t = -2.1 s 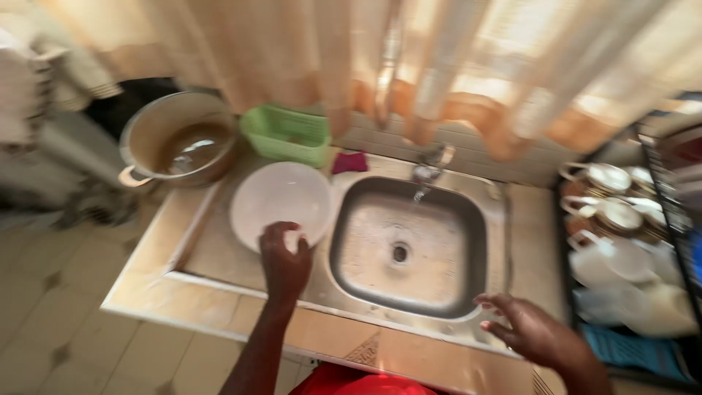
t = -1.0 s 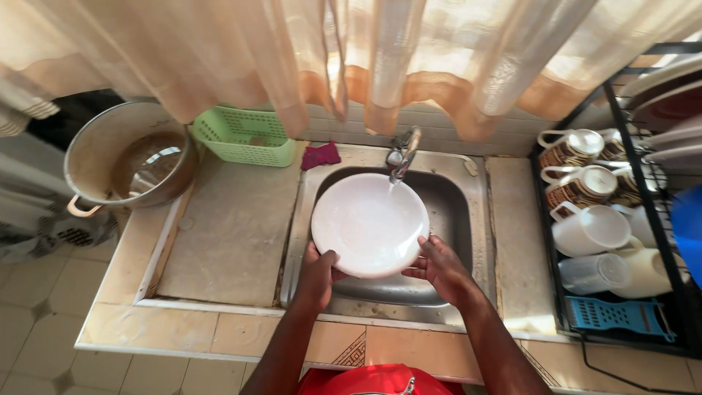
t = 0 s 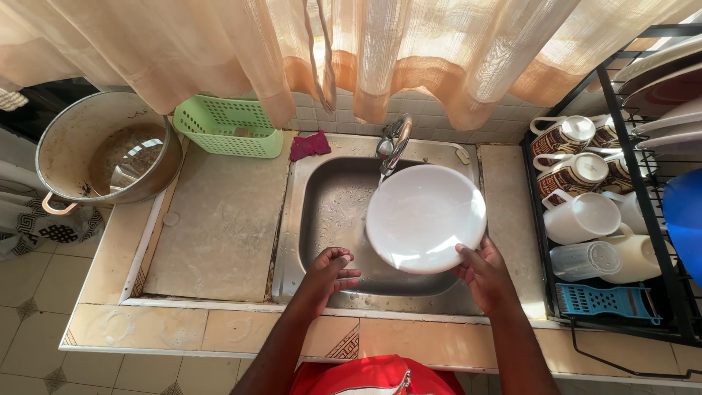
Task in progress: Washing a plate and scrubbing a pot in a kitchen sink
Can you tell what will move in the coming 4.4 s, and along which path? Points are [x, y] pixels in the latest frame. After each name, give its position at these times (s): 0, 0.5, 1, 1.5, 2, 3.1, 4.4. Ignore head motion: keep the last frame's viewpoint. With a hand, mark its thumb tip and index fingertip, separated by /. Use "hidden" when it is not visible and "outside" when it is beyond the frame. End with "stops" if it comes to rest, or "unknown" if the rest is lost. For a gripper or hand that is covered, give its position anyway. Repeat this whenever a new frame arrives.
white plate: [426, 218] [428, 199] [412, 181] [383, 197] [392, 216] [392, 223] [405, 209]
left hand: [350, 255]/[348, 252] [342, 253]/[344, 252] [334, 252]/[337, 252] [327, 254]/[332, 251] [329, 255]/[334, 253] [331, 254]/[336, 253] [325, 253]/[329, 252]
right hand: [460, 245]/[465, 231] [457, 238]/[465, 220] [445, 211]/[446, 198] [423, 221]/[418, 212] [434, 236]/[432, 225] [444, 238]/[435, 227] [454, 227]/[446, 215]

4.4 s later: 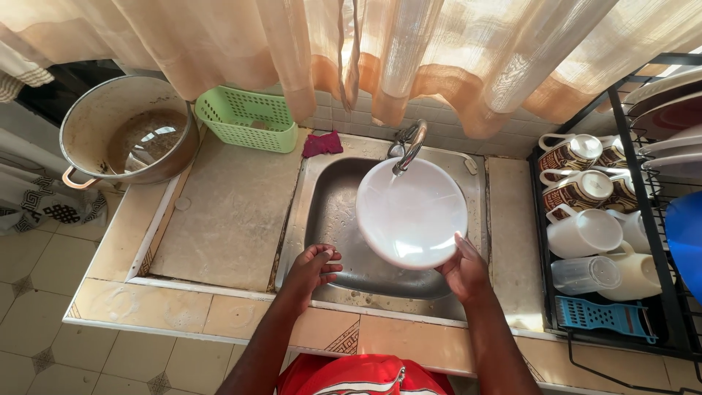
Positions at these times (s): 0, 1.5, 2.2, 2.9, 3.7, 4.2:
white plate: [411, 213] [394, 199] [392, 206] [385, 216] [396, 194] [408, 203]
left hand: [331, 249]/[334, 249] [386, 205]/[394, 207] [373, 204]/[385, 206] [359, 220]/[370, 212] [337, 193]/[349, 187] [353, 203]/[355, 191]
right hand: [458, 234]/[451, 222] [388, 230]/[397, 203] [390, 196]/[386, 185] [400, 172]/[403, 165] [451, 183]/[434, 176] [465, 186]/[446, 179]

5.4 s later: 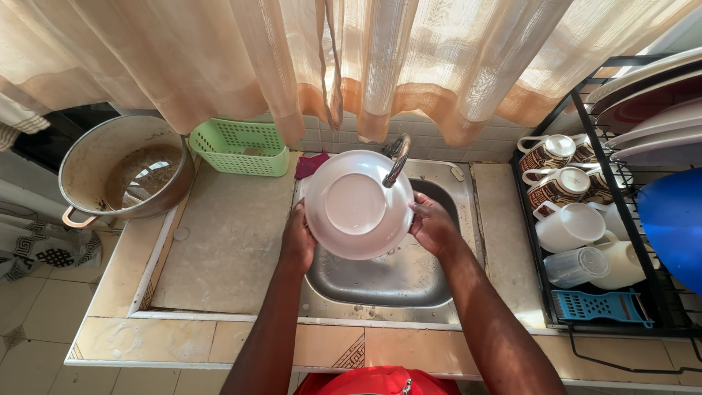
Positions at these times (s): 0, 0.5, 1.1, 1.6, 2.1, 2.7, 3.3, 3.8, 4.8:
white plate: [359, 205] [386, 209] [359, 213] [349, 192] [367, 192] [403, 233] [410, 243] [360, 218] [602, 230]
left hand: [300, 202]/[306, 193] [327, 203]/[337, 204] [307, 216]/[314, 212] [305, 225]/[306, 212] [327, 217]/[327, 206] [351, 223]/[355, 222] [365, 206]/[372, 204] [311, 217]/[312, 212] [360, 250]/[366, 251]
right hand: [410, 203]/[403, 192] [436, 202]/[429, 191] [405, 192]/[399, 185] [398, 167]/[393, 151] [412, 170]/[408, 155] [449, 215]/[445, 198] [457, 216]/[455, 209] [415, 259]/[417, 235] outside

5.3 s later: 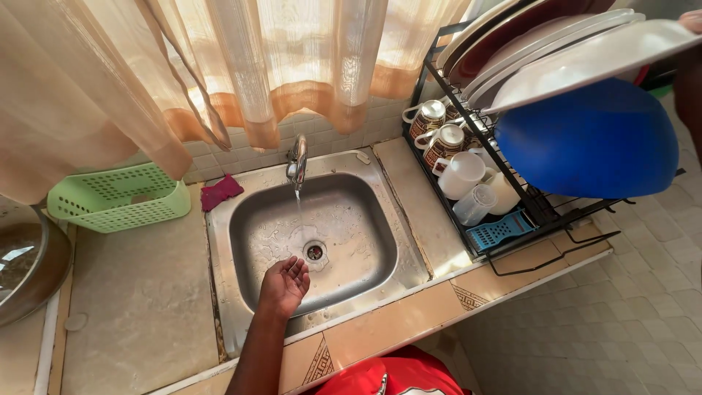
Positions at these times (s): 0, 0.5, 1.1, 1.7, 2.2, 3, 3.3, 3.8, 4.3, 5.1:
white plate: [592, 64] [560, 71] [568, 75] [478, 108] stops
metal cooking pot: [27, 261] [27, 261] [27, 261] [27, 261] [27, 261] [27, 261] [27, 261] [27, 261] outside [137, 315]
left hand: [292, 261]/[295, 260] [291, 262]/[293, 260] [292, 261]/[295, 260] [283, 258]/[288, 256] [152, 382]/[162, 370] outside outside outside outside [119, 370]/[134, 361]
right hand: [660, 42]/[666, 40] [627, 28]/[632, 36] [635, 53]/[630, 39] [373, 253]/[358, 238] [270, 238]/[277, 202] [308, 167]/[308, 169] [294, 185]/[289, 185] [333, 249]/[330, 243] [362, 253]/[356, 246] [355, 265]/[350, 256]

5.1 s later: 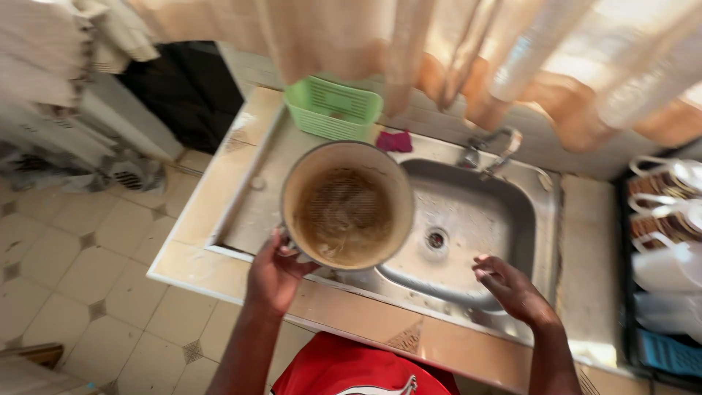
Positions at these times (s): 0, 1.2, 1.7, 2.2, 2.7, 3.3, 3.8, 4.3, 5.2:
metal cooking pot: [347, 205] [432, 226] [446, 231] [344, 214] [282, 213] [286, 206] stops
magenta scrubbing cloth: [394, 140] [394, 140] [394, 140] [394, 140] [401, 156] [453, 175] [447, 210] [457, 197] [454, 200]
small soap bar: [338, 114] [338, 114] [338, 114] [338, 114] [338, 114] [338, 114] hidden hidden [400, 146]
left hand: [277, 230]/[288, 231] [417, 249]/[408, 258] [428, 258]/[421, 260] [292, 237]/[291, 235] [237, 244]/[240, 245] [221, 217]/[183, 207] [354, 115]/[335, 113] [339, 127]/[328, 114] [413, 141]/[401, 143]
right hand: [478, 274]/[475, 262] [505, 283]/[502, 271] [519, 250]/[515, 240] [433, 186]/[424, 161] [419, 173]/[393, 158] [465, 151]/[454, 162] [451, 204]/[452, 198] [465, 199]/[467, 191] [451, 188]/[462, 189]

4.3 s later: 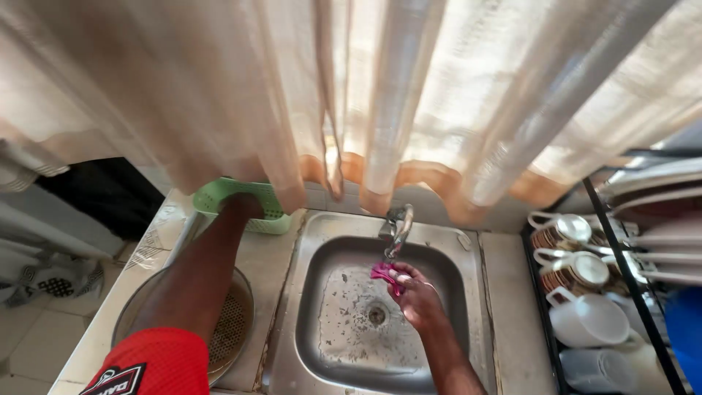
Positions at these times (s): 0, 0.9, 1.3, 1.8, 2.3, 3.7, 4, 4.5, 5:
magenta scrubbing cloth: [386, 275] [384, 280] [394, 277] [390, 286] [387, 296] [389, 270] [390, 273] [369, 278] [387, 277]
small soap bar: hidden [312, 240] [382, 273] [382, 276] [381, 278] [373, 267] [356, 255] [325, 234] [292, 211]
left hand: [271, 213]/[260, 201] [326, 233]/[318, 233] [387, 271]/[386, 269] [375, 254]/[378, 260] [374, 275]/[381, 269] [372, 256]/[377, 249] [381, 267]/[385, 257] [315, 238]/[321, 234] [288, 209]/[279, 207]
right hand: [395, 277]/[396, 267] [380, 266]/[391, 266] [392, 267]/[389, 261] [390, 267]/[371, 267] [397, 271]/[391, 266] [399, 251]/[392, 243] [399, 253]/[392, 247] [389, 265]/[373, 252] [390, 275]/[388, 267]

